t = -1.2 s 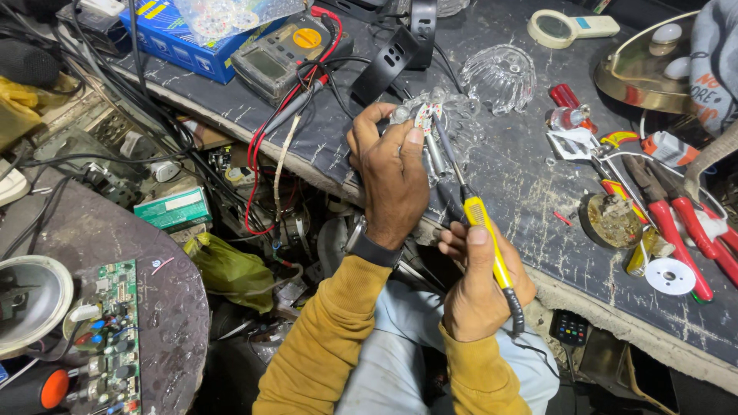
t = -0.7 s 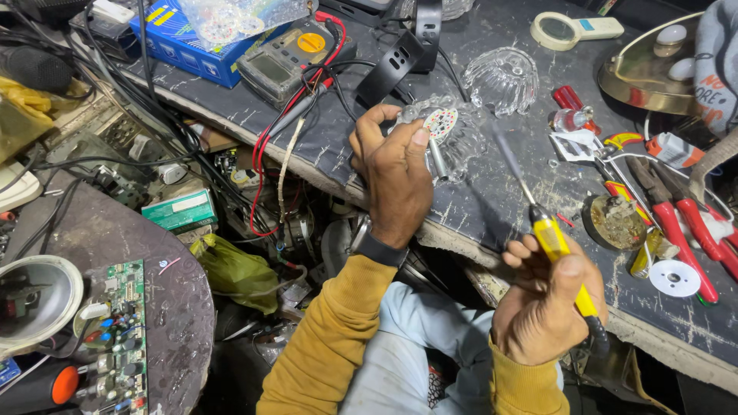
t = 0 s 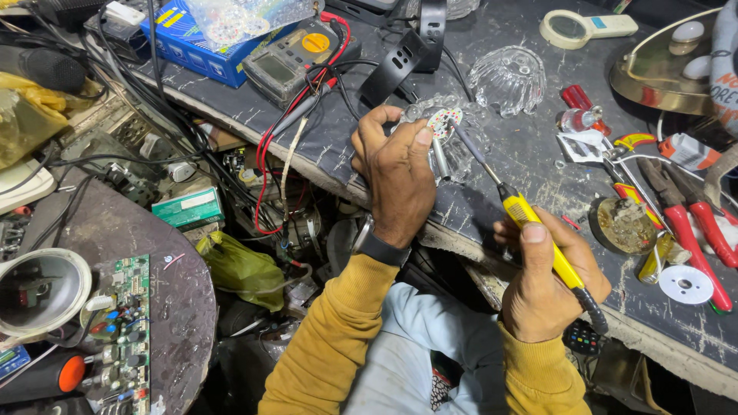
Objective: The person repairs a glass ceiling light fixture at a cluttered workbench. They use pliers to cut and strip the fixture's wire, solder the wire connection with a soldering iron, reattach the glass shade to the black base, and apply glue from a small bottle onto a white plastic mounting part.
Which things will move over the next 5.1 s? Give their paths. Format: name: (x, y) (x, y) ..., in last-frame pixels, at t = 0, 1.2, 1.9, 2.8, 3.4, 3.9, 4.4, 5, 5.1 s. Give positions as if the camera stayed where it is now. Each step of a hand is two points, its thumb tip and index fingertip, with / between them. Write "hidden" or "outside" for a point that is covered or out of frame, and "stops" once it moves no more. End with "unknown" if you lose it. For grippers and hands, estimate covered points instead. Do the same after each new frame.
yellow soldering iron: (522, 214) (528, 209) (566, 213) outside outside hidden hidden hidden hidden
small round white LED disc: (444, 122) (446, 122) (458, 127) (503, 188) (531, 226) (532, 225) (545, 238) stops
small white glue bottle with red tip: hidden hidden hidden hidden outside hidden hidden (613, 248) (614, 247)
left hand: (426, 134)/(425, 126) (430, 134)/(431, 126) (436, 136)/(437, 127) (525, 252)/(541, 244) (515, 241)/(521, 230) (529, 250)/(526, 177) (536, 267)/(547, 178) (546, 270)/(539, 164) (548, 270)/(540, 165)
right hand: (537, 226)/(533, 211) (549, 217)/(535, 213) (603, 225)/(581, 225) outside outside unknown

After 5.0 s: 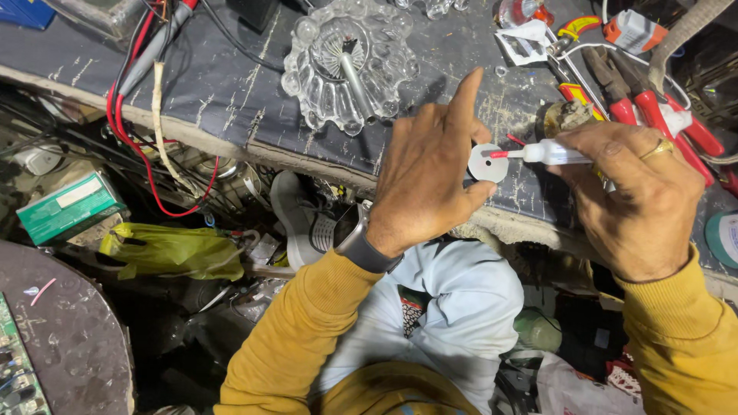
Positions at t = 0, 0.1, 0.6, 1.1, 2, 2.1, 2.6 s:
small white glue bottle with red tip: (556, 152) (556, 151) (554, 149) (548, 154) (559, 152) (563, 162) outside
left hand: (491, 191)/(470, 68) (493, 191)/(472, 69) (494, 188)/(476, 67) (493, 188)/(474, 67) (486, 188)/(474, 67) (485, 188)/(472, 68) (473, 189)/(464, 73)
right hand: (558, 163)/(564, 137) (563, 163)/(564, 138) (565, 160)/(566, 144) (552, 162)/(554, 141) (571, 163)/(575, 149) (572, 171)/(575, 153) outside

